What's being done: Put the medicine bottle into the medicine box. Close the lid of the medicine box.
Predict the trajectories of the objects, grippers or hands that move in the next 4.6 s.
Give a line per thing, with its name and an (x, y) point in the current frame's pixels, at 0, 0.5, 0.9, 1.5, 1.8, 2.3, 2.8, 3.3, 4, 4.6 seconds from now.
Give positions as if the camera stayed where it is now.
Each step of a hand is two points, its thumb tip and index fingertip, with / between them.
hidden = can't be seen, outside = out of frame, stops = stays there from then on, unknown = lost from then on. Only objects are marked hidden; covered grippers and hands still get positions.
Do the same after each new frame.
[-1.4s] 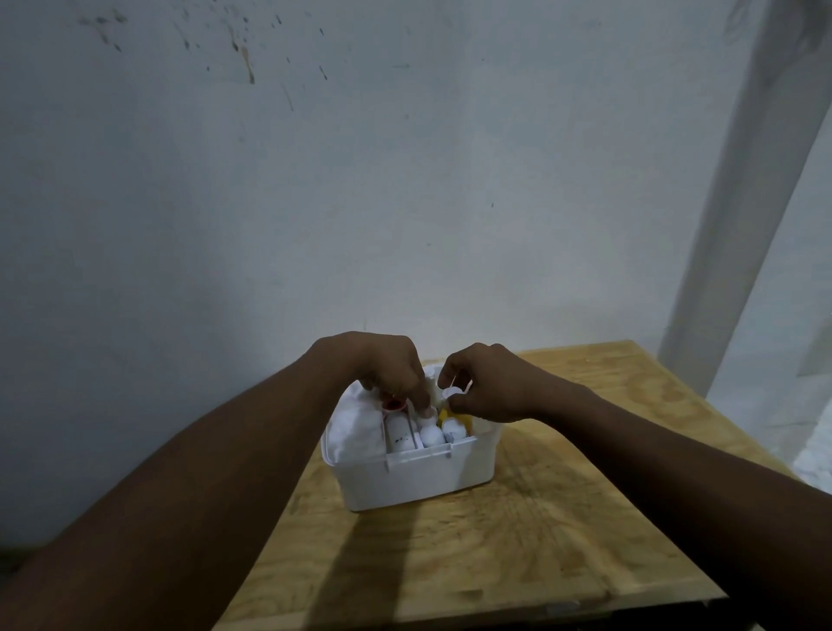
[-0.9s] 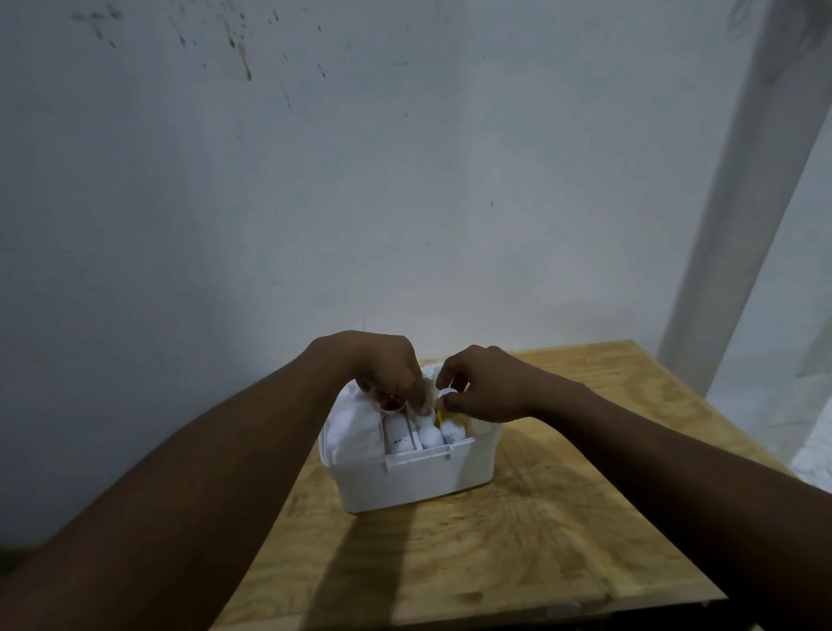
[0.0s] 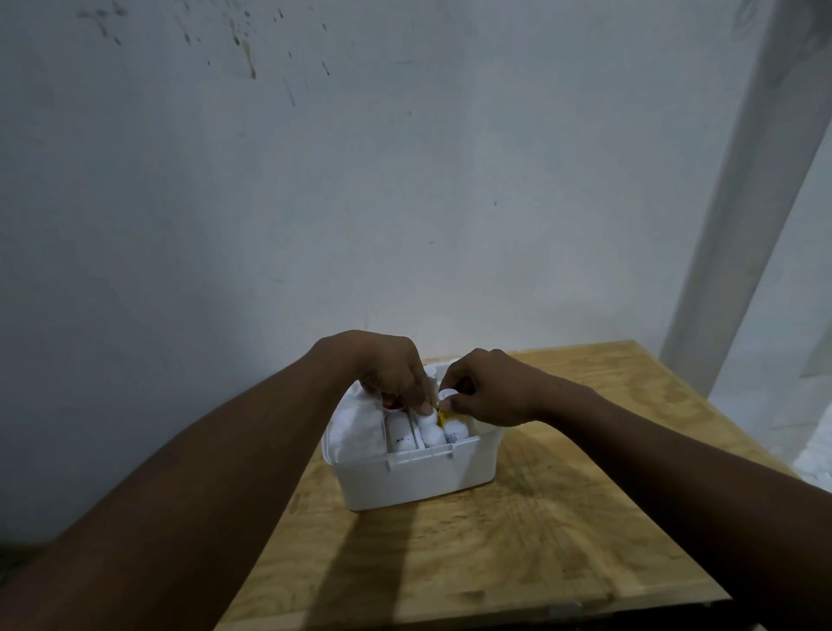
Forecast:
white plastic medicine box: (415, 451) (415, 451) (415, 451) (415, 451) (415, 451) (415, 451) (415, 451) (415, 451) (485, 420) (496, 409)
clear box lid with red handle and latch: hidden hidden (394, 360) (388, 337) (392, 321) (413, 400) (406, 405) (407, 401) (483, 377) (497, 371)
left hand: (430, 416)/(427, 412) (429, 416)/(423, 411) (393, 324)/(383, 333) (337, 346)/(337, 371) (300, 308)/(330, 344) (334, 355)/(334, 368) (375, 373)/(369, 365) (377, 366)/(366, 354) (424, 346)/(418, 377) (484, 404)/(472, 345)
right hand: (439, 398)/(442, 395) (439, 400)/(447, 399) (465, 322)/(475, 336) (465, 353)/(458, 351) (470, 329)/(461, 329) (484, 356)/(478, 367) (416, 442)/(429, 365) (417, 444)/(433, 357) (528, 351)/(541, 351) (505, 414)/(518, 349)

